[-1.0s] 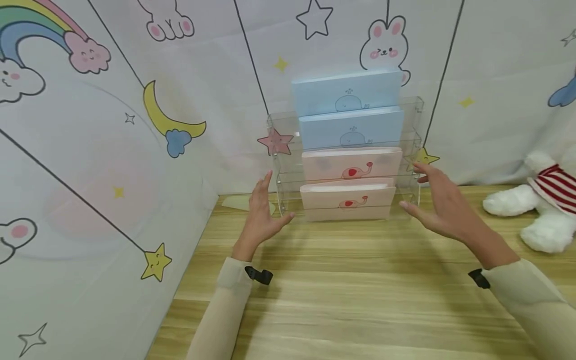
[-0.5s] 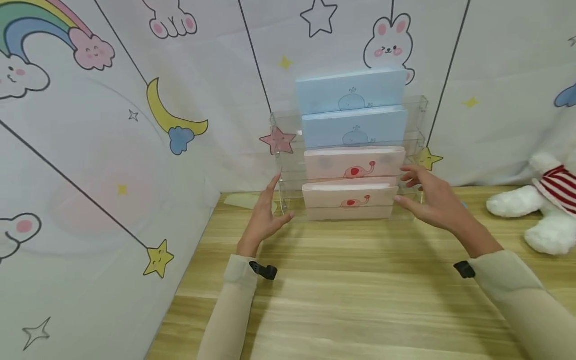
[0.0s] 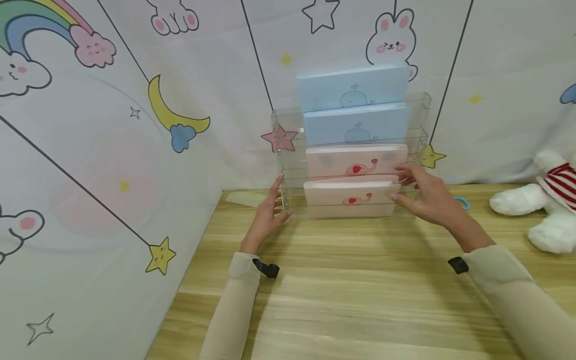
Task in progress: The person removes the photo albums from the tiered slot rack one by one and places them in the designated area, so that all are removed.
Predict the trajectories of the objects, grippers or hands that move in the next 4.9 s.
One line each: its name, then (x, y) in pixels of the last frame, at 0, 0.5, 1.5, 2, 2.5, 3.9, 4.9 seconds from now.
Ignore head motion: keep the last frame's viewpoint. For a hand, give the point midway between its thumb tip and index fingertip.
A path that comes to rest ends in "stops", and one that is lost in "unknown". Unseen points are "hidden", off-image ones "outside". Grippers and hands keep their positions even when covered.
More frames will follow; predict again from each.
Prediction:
pink elephant photo album: (352, 199) (352, 199) (352, 199) (351, 199) (351, 198) (353, 184) (348, 194)
right hand: (385, 182) (380, 183) (370, 189) (370, 187) (370, 186) (375, 170) (372, 174)

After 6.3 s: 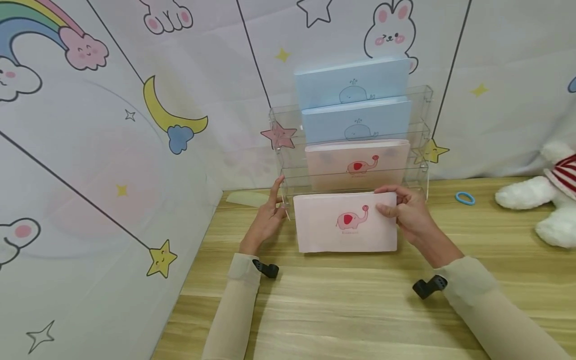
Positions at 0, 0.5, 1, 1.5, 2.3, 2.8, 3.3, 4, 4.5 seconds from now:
pink elephant photo album: (346, 222) (342, 230) (339, 234) (338, 234) (336, 237) stops
right hand: (367, 197) (361, 205) (357, 207) (354, 206) (350, 208) (349, 209) (350, 207) (362, 202) (368, 189)

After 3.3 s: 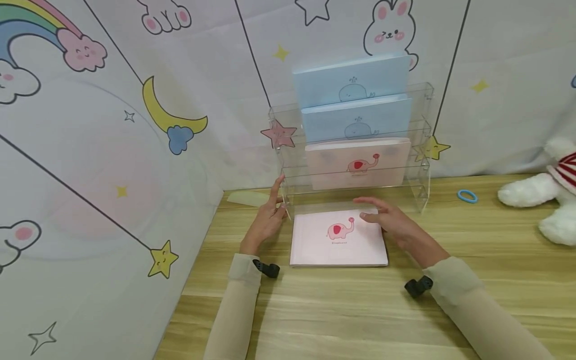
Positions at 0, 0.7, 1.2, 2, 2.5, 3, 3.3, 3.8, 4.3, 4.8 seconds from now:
right hand: (351, 206) (363, 201) (369, 188) (386, 172) (396, 163) (397, 153) (396, 149) (390, 149) (383, 149) (382, 151)

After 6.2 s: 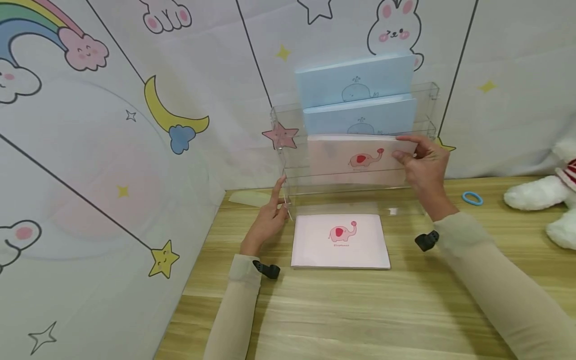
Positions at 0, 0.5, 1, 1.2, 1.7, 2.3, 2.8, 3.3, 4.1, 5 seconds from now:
pink elephant photo album: (362, 160) (364, 151) (365, 147) (366, 144) (370, 147) (378, 160) (387, 171) (398, 181) (416, 203) (441, 226)
right hand: (387, 143) (393, 134) (397, 129) (397, 127) (402, 129) (411, 140) (419, 152) (432, 161) (451, 180) (473, 198)

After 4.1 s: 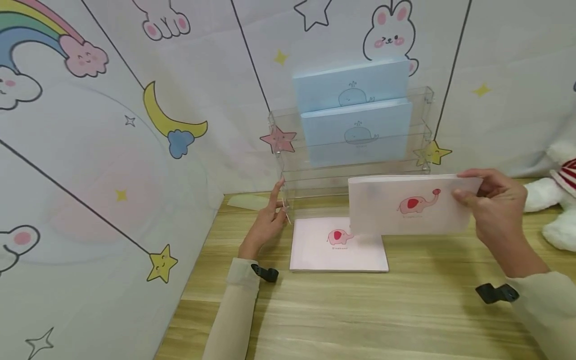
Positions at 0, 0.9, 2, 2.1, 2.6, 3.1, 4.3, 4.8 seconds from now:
pink elephant photo album: (413, 205) (438, 228) (451, 239) (451, 239) (446, 236) (442, 238) (441, 243) (441, 243)
right hand: (447, 182) (469, 200) (479, 208) (478, 209) (469, 205) (462, 207) (461, 200) (458, 184)

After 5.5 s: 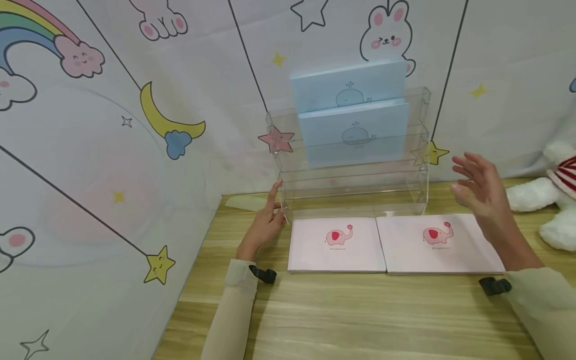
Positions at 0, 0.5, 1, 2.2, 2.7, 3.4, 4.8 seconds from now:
right hand: (450, 172) (441, 158) (431, 143) (416, 125) (409, 120) (400, 115) (382, 113)

